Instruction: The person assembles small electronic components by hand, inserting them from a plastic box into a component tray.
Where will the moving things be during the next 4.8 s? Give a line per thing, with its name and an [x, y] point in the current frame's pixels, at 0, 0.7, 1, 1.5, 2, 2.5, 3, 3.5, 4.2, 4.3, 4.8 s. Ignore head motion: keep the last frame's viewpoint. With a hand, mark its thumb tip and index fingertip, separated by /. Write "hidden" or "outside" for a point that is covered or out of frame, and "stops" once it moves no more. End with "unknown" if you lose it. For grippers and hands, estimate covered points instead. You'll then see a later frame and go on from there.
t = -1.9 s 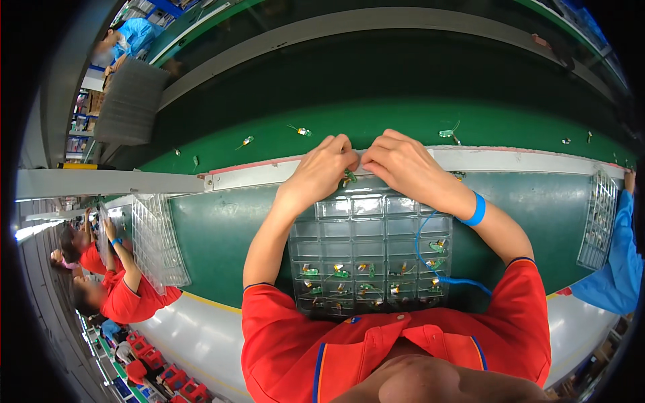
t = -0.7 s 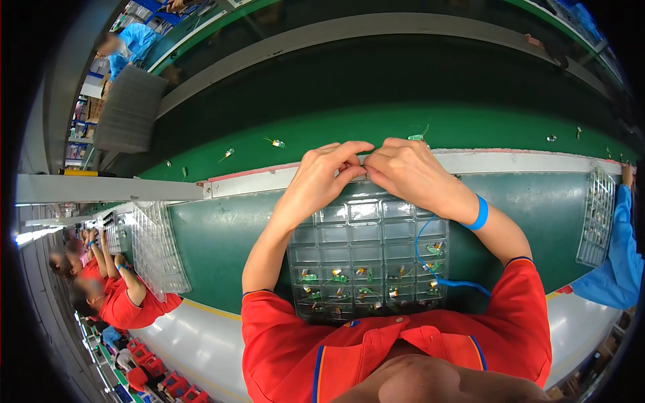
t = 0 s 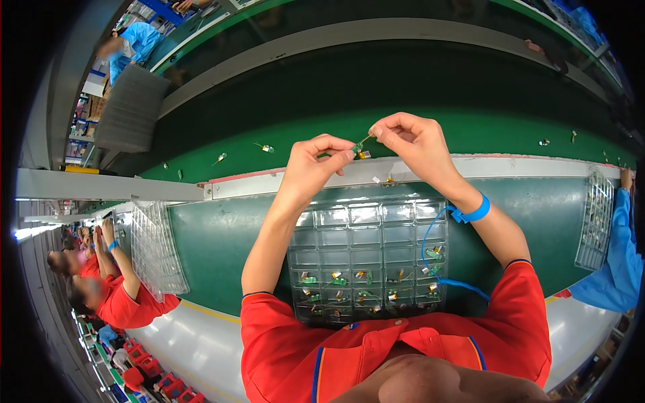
small green circuit board with battery: [360, 150] [354, 141] [360, 144] [361, 146] [364, 140] [361, 138] [355, 139] [356, 145] [366, 139] [371, 136] [377, 133]
left hand: [351, 156]/[353, 149] [349, 148]/[352, 141] [358, 151]/[360, 140] [351, 141]/[357, 141] [356, 142]/[360, 140] [358, 149]/[357, 141] [346, 145]/[347, 141] [348, 149]/[352, 143] [359, 145]/[359, 143] [361, 143]/[361, 144] [305, 136]/[304, 135]
right hand: [378, 135]/[374, 130] [376, 150]/[374, 141] [377, 156]/[373, 148] [373, 148]/[374, 142] [376, 146]/[377, 139] [376, 144]/[376, 140] [372, 147]/[372, 129] [368, 151]/[372, 139] [373, 148]/[370, 137] [375, 143]/[372, 134] [381, 136]/[379, 129]

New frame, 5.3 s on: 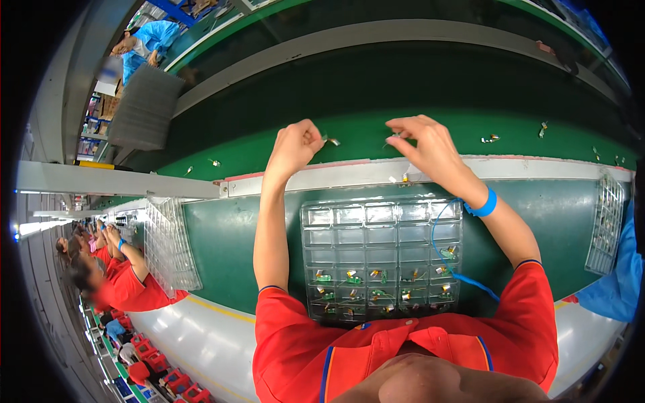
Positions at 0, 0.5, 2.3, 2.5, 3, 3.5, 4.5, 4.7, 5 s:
small green circuit board with battery: [394, 136] hidden hidden [254, 159] stops
small green circuit board with battery: [331, 140] [374, 136] [385, 135] [389, 139] [386, 141] [389, 143] [393, 148] stops
left hand: [316, 149]/[312, 144] [368, 143]/[365, 133] [369, 138]/[372, 131] [369, 142]/[370, 133] [365, 140]/[368, 134] [371, 148]/[371, 137] [376, 154]/[377, 140] [376, 156]/[377, 140] [376, 160]/[378, 144]
right hand: [394, 140]/[393, 123] [385, 141]/[382, 138] [387, 148]/[392, 134] [386, 153]/[389, 138] [388, 158]/[385, 138] [397, 157]/[391, 139] [395, 163]/[388, 140] [396, 163]/[390, 141] [398, 166]/[394, 147]

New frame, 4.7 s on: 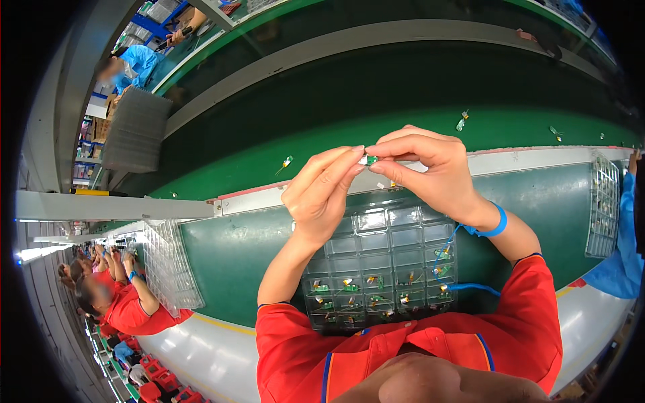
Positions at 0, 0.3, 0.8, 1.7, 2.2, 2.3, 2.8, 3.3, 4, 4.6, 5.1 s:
small green circuit board with battery: [368, 159] [371, 162] [370, 165] [368, 161] [365, 172] [361, 170] [342, 139] hidden hidden [238, 182] [238, 182]
small green circuit board with battery: [436, 135] [436, 135] [436, 135] [436, 135] [436, 135] [436, 135] [329, 152] [336, 164] [340, 162] [345, 165] [351, 158]
left hand: [360, 165]/[358, 150] [360, 169]/[359, 154] [359, 166]/[362, 151] [363, 169]/[360, 153] [354, 173]/[357, 167] [341, 168]/[343, 164] [319, 155]/[318, 148] [329, 169]/[331, 162] [335, 159]/[338, 149] [338, 163]/[342, 153] [347, 170]/[348, 153]
right hand: [379, 170]/[371, 150] [381, 173]/[375, 155] [379, 175]/[377, 160] [379, 167]/[371, 154] [380, 173]/[374, 163] [377, 167]/[371, 159] [350, 134]/[349, 132] [343, 171]/[332, 156] [357, 169]/[353, 158] [368, 173]/[361, 166] [361, 164]/[361, 155]

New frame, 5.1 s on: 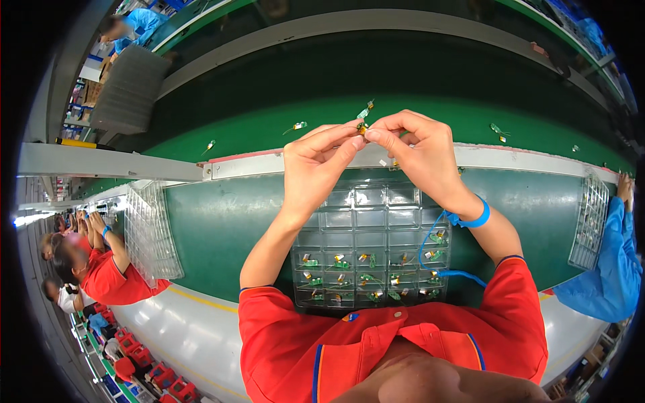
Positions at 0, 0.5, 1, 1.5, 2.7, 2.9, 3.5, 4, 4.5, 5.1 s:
small green circuit board with battery: [363, 129] [361, 129] [361, 124] [360, 129] [306, 124] [297, 123] stops
small green circuit board with battery: [365, 111] [365, 111] [365, 111] [365, 111] [355, 124] [353, 124] [358, 124] [362, 119] [360, 121] [360, 124]
left hand: [356, 141]/[359, 124] [353, 138]/[357, 125] [349, 129]/[350, 118] [349, 130]/[352, 121] [346, 130]/[348, 121] [345, 125]/[346, 117] [350, 121]/[354, 117] [354, 125]/[355, 112] [349, 122]/[352, 113] [349, 123]/[352, 117]
right hand: [372, 136]/[372, 128] [369, 138]/[368, 131] [369, 139]/[368, 118] [368, 140]/[367, 126] [369, 127]/[366, 118] [370, 129]/[369, 121] [373, 136]/[372, 129] [371, 127]/[370, 125] [367, 131]/[370, 115] [367, 137]/[365, 120]

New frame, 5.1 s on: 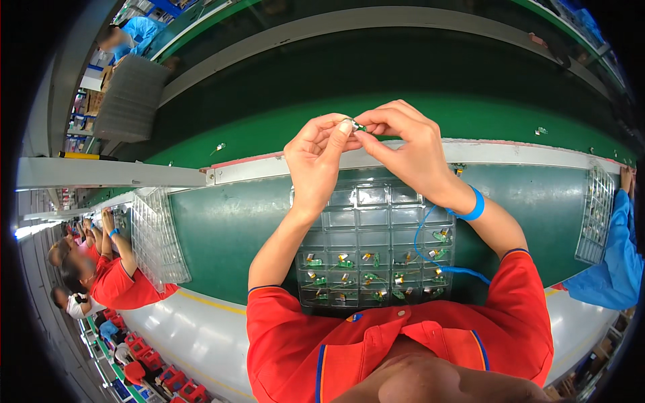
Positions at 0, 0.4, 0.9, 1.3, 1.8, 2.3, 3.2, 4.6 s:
small green circuit board with battery: [356, 125] [361, 119] [351, 121] [349, 124] hidden hidden [234, 133] [234, 133]
small green circuit board with battery: [445, 126] [445, 126] [445, 126] [445, 126] [445, 126] [368, 105] [364, 114] [359, 127]
left hand: [346, 124]/[349, 118] [356, 126]/[358, 113] [341, 120]/[348, 114] [342, 123]/[348, 112] [331, 118]/[327, 105] [353, 115]/[354, 108] [351, 114]/[354, 107] [359, 118]/[362, 111]
right hand: [364, 137]/[361, 120] [367, 127]/[369, 120] [363, 134]/[357, 123] [363, 137]/[353, 120] [392, 122]/[393, 115] [381, 121]/[379, 104] [380, 120]/[375, 107] [392, 135]/[390, 126]

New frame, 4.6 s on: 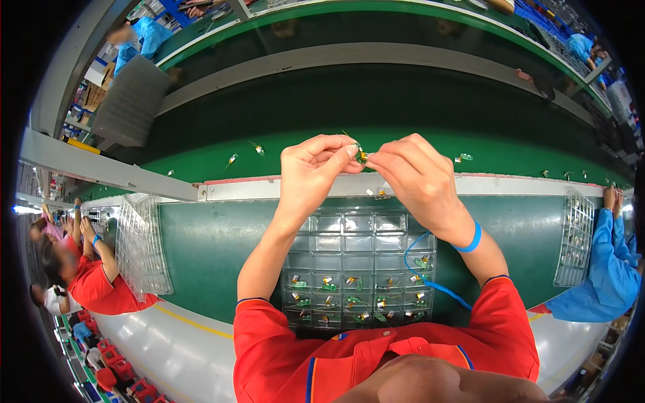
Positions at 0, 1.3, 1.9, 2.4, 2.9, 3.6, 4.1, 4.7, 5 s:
small green circuit board with battery: [361, 156] [373, 144] [383, 144] [386, 145] [389, 149] [308, 150] [270, 159] stops
small green circuit board with battery: [464, 157] [464, 157] [464, 157] [464, 157] [464, 157] [464, 157] [378, 152] [378, 147] [382, 152]
left hand: [352, 150]/[355, 143] [357, 146]/[361, 137] [359, 147]/[365, 141] [353, 147]/[361, 136] [357, 147]/[361, 137] [299, 134]/[297, 132] [335, 147]/[335, 142] [357, 146]/[357, 132] [358, 149]/[361, 136]
right hand: [381, 166]/[380, 158] [371, 155]/[376, 139] [374, 158]/[379, 143] [372, 159]/[375, 142] [372, 160]/[374, 145] [408, 143]/[410, 130] [387, 146]/[388, 143] [384, 144]/[379, 123] [375, 159]/[374, 137]

